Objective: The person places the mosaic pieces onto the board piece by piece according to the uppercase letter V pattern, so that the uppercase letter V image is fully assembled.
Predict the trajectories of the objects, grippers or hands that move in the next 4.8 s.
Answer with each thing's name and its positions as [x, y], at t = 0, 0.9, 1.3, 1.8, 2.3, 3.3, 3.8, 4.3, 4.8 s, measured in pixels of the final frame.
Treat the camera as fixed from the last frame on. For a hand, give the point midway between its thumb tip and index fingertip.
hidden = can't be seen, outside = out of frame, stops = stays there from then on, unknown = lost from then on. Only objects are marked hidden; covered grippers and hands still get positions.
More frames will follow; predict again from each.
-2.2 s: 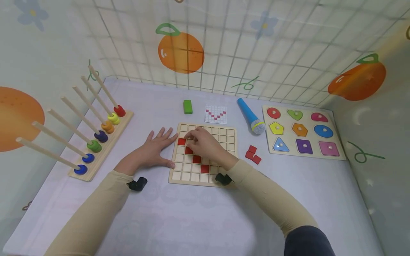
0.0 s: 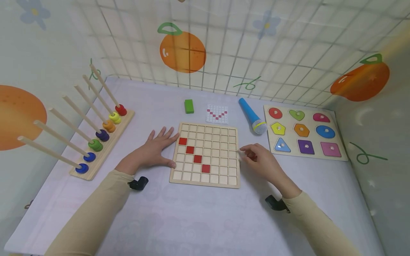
red square mosaic tile: hidden [247, 158] [247, 158] [247, 158] [246, 157] [232, 157] [221, 160] [217, 160] [215, 160]
right hand: [240, 154] [246, 156] [246, 157] [245, 158] [244, 155] [230, 156] [221, 158] [216, 160] [214, 162]

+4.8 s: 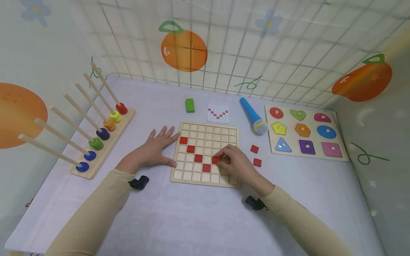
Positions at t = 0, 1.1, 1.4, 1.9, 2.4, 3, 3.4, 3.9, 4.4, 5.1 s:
right hand: [215, 161] [214, 161] [215, 161] [219, 160] [231, 160] [250, 160] [256, 161] stops

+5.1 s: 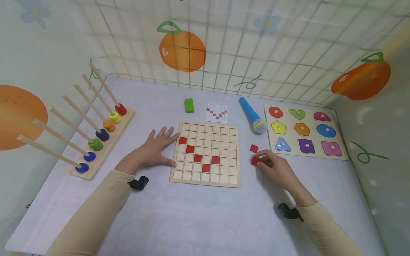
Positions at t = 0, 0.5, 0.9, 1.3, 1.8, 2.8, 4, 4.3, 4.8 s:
red square mosaic tile: [256, 161] [251, 159] [245, 157] [238, 156] [229, 154] [224, 153] stops
right hand: [255, 160] [251, 158] [245, 157] [238, 155] [228, 153] [223, 153] [223, 153] [224, 152] [229, 153]

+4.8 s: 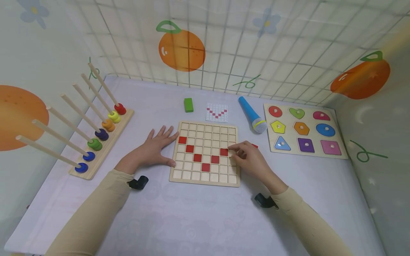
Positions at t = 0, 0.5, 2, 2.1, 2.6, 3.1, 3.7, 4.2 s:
red square mosaic tile: [255, 146] hidden [253, 148] [253, 148] [252, 147] [246, 146] [237, 145] [232, 145]
right hand: [229, 153] [240, 152] [252, 148] [252, 149] [251, 147] [247, 145] [237, 145] [232, 144]

